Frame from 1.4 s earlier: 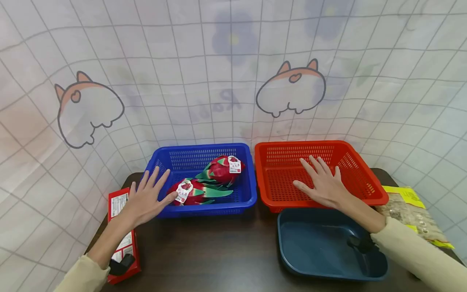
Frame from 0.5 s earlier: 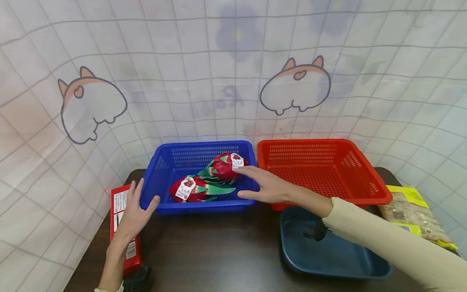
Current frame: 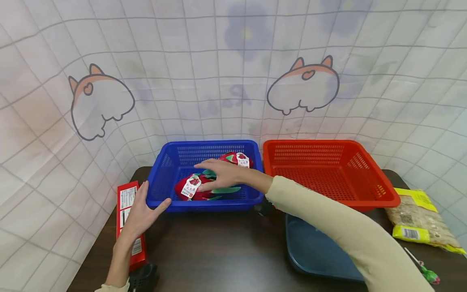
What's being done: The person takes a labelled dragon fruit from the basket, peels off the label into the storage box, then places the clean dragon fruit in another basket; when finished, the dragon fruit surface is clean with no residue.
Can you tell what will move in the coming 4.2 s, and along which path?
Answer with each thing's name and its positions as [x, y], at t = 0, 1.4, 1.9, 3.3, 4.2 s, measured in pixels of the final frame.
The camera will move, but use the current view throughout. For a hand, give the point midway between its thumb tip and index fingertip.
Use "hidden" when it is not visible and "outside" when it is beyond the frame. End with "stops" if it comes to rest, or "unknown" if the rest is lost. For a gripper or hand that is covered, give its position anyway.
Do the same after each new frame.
red dragon fruit with green leaves: [196, 187] [195, 188] [195, 188] [187, 162] [209, 245]
white fruit label sticker: [191, 187] [190, 186] [189, 186] [184, 156] [208, 241]
right hand: [198, 177] [189, 184] [188, 185] [179, 155] [198, 234]

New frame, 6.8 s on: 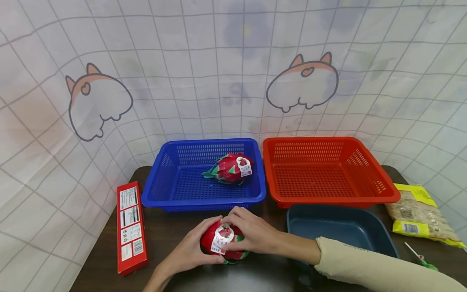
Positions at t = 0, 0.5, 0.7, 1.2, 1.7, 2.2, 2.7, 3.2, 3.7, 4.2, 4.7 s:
white fruit label sticker: [222, 239] [221, 240] [221, 241] [221, 240] [220, 240] [221, 240] [221, 240] [222, 241] [223, 242] [230, 240] [223, 230]
right hand: [222, 232] [222, 226] [222, 225] [221, 224] [221, 224] [221, 222] [223, 223] [224, 223] [224, 223] [227, 223] [232, 213]

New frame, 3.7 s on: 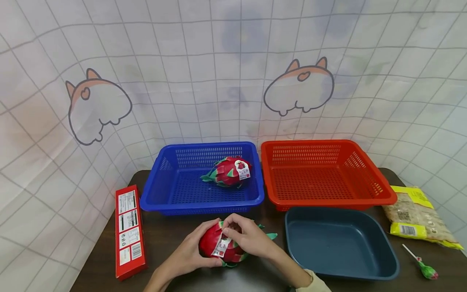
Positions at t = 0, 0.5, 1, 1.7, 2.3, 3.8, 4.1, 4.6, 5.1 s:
white fruit label sticker: [221, 245] [229, 243] [221, 232] [295, 213] [302, 227] [298, 235] stops
right hand: [222, 226] [225, 225] [230, 216] [301, 209] [305, 221] [300, 230] [300, 231] [304, 230] [309, 227]

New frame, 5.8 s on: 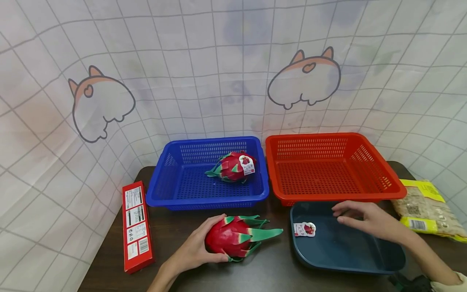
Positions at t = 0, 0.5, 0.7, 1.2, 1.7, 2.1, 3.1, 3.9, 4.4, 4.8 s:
red dragon fruit with green leaves: [231, 238] [230, 238] [230, 238] [230, 237] [231, 238] [232, 237] [230, 236] [229, 231] [248, 219] [293, 195]
right hand: [332, 212] [388, 175] [387, 175] [384, 180] stops

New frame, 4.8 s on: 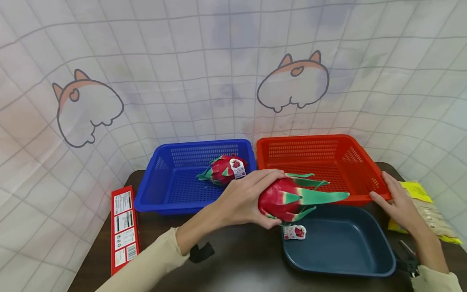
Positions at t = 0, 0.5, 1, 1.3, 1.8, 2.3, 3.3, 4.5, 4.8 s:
red dragon fruit with green leaves: [281, 199] [306, 157] [315, 158] [318, 159] [317, 161] [317, 163] [310, 163] stops
left hand: [281, 195] [304, 155] [312, 157] [316, 157] [317, 159] [315, 159] [337, 160] [271, 180] [249, 182]
right hand: [371, 180] [372, 180] [371, 181] [371, 181] [372, 181] [372, 181] [370, 180] [372, 181] [380, 178]

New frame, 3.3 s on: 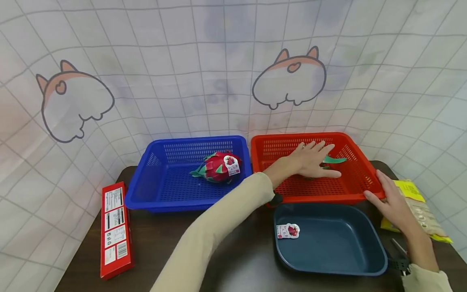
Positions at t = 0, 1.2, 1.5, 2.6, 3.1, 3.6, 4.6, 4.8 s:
left hand: [331, 159] [265, 179] [243, 180] [169, 187] [148, 188] [143, 189] stops
right hand: [364, 179] [366, 180] [374, 177] [306, 188] [261, 183] [223, 149] [209, 158] [208, 163]

